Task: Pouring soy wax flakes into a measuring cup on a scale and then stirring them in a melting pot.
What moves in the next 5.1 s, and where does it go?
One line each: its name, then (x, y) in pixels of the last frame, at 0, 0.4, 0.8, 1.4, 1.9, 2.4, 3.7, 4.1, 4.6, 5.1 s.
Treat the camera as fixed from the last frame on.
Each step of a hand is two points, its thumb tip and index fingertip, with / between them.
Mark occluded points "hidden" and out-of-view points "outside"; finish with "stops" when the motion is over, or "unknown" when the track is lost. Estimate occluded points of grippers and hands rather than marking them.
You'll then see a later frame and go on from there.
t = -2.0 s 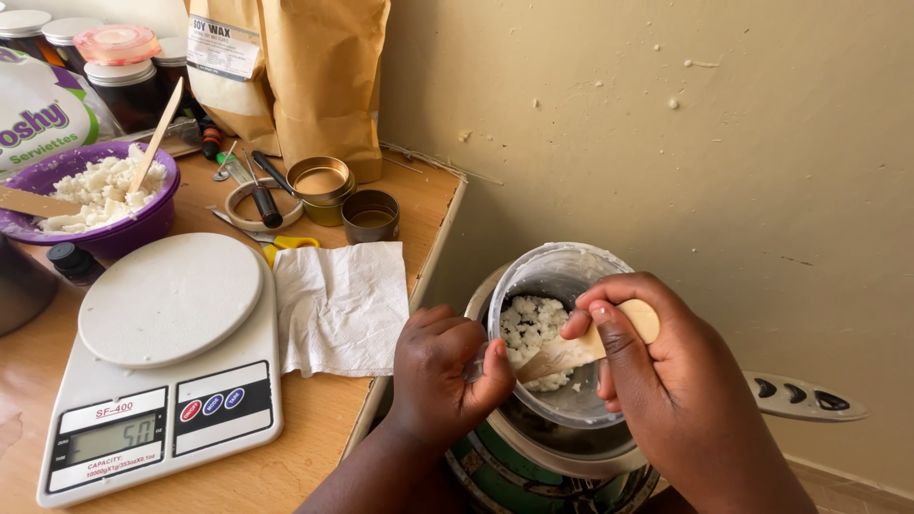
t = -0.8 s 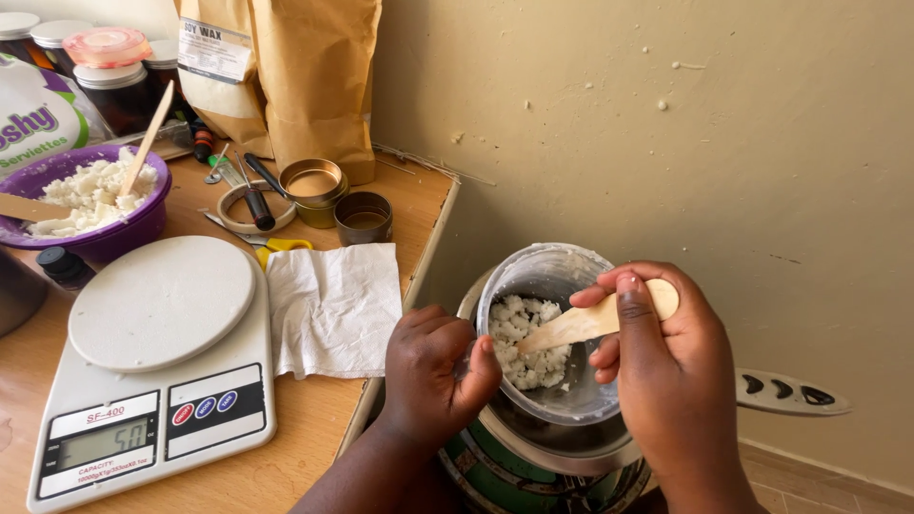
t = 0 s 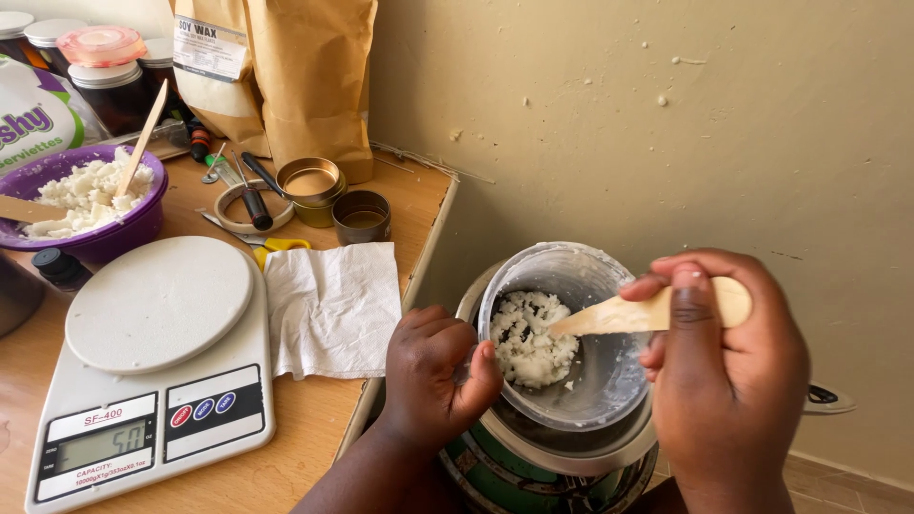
wooden stirring spatula: (650, 313) (603, 299) (612, 314) (596, 332) (640, 307) (603, 312) (636, 314) (610, 298) (598, 344) (559, 348)
right hand: (691, 272)/(661, 274) (635, 277)/(607, 278) (669, 280)/(641, 282) (600, 311)/(585, 320) (660, 295)/(640, 289) (640, 284)/(619, 282) (657, 312)/(631, 310) (654, 274)/(630, 278) (615, 299)/(593, 309) (569, 318)/(554, 327)

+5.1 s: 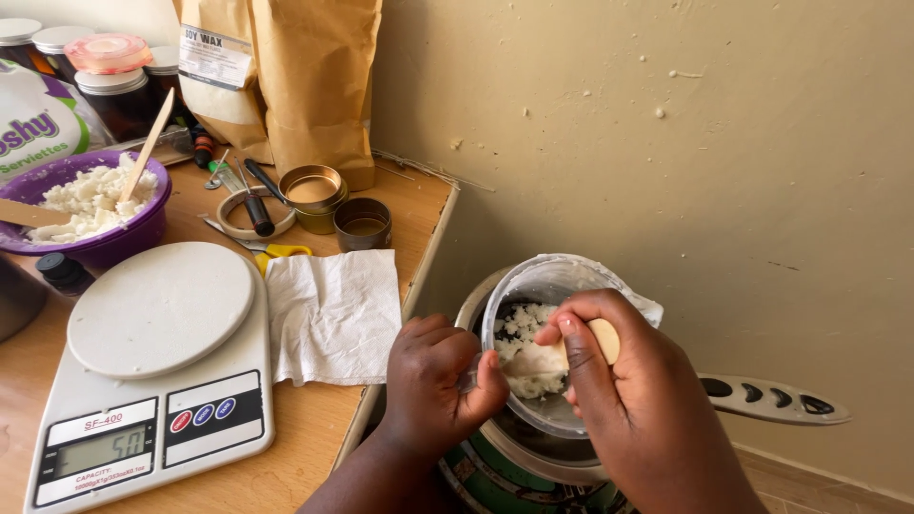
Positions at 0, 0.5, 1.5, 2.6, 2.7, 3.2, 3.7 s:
clear plastic measuring cup: (557, 328) (560, 336) (554, 343) (562, 339) (562, 340) (558, 347) (557, 336)
wooden stirring spatula: (560, 356) (599, 352) (587, 316) (602, 336) (605, 332) (587, 329) (587, 335)
right hand: (570, 327)/(555, 335) (618, 369)/(563, 346) (619, 292)/(593, 300) (587, 331)/(571, 325) (597, 324)/(575, 323) (636, 294)/(608, 302) (619, 293)/(599, 297)

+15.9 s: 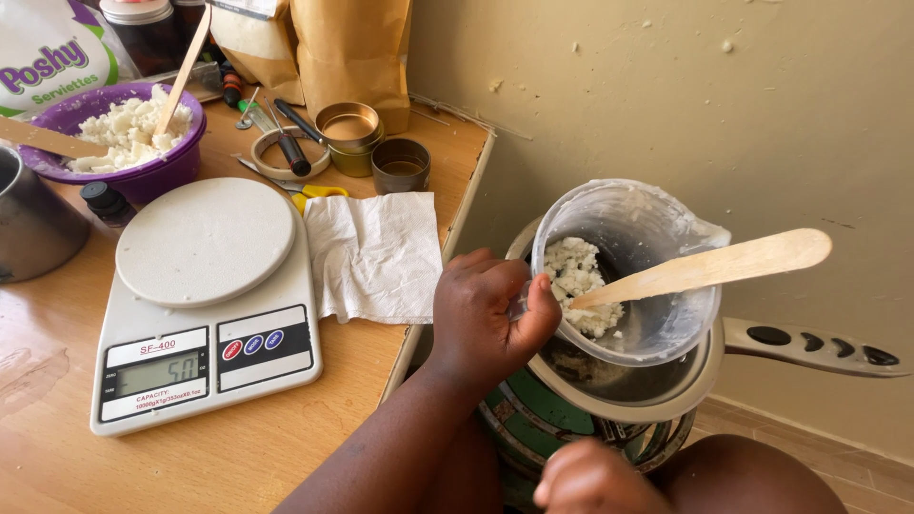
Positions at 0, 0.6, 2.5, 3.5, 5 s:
wooden stirring spatula: (700, 270) (700, 270) (700, 270) (685, 254) (624, 293)
right hand: outside (904, 341)/outside (169, 506)/(188, 490) (727, 155)/(704, 135) (640, 270)/(618, 288)

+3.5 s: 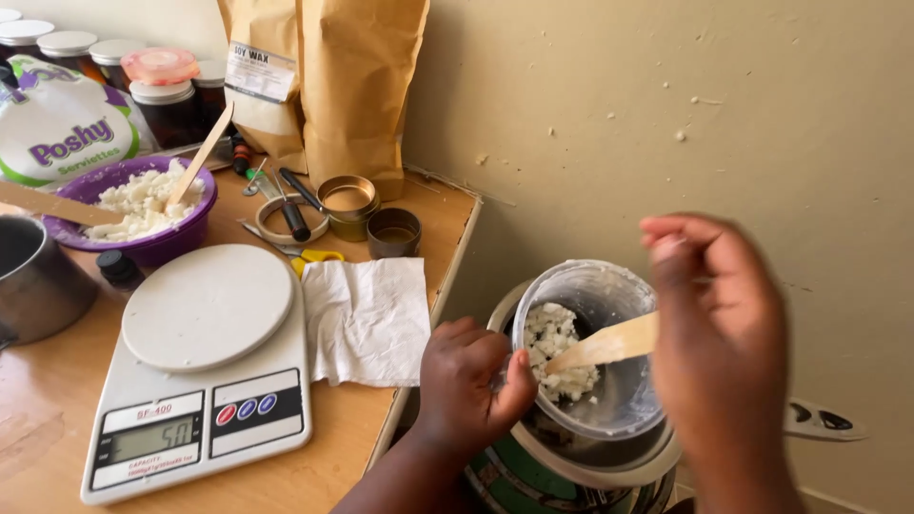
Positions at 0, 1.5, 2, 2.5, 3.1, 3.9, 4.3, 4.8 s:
wooden stirring spatula: (636, 337) (594, 362) (624, 370) (700, 332) (653, 359) (648, 357) (628, 332) (673, 341)
right hand: (667, 251)/(649, 232) (607, 341)/(589, 357) (607, 370)/(595, 364) (749, 321)/(737, 317) (684, 332)/(649, 338) (662, 369)/(623, 356) (654, 321)/(618, 330) (722, 321)/(685, 325)

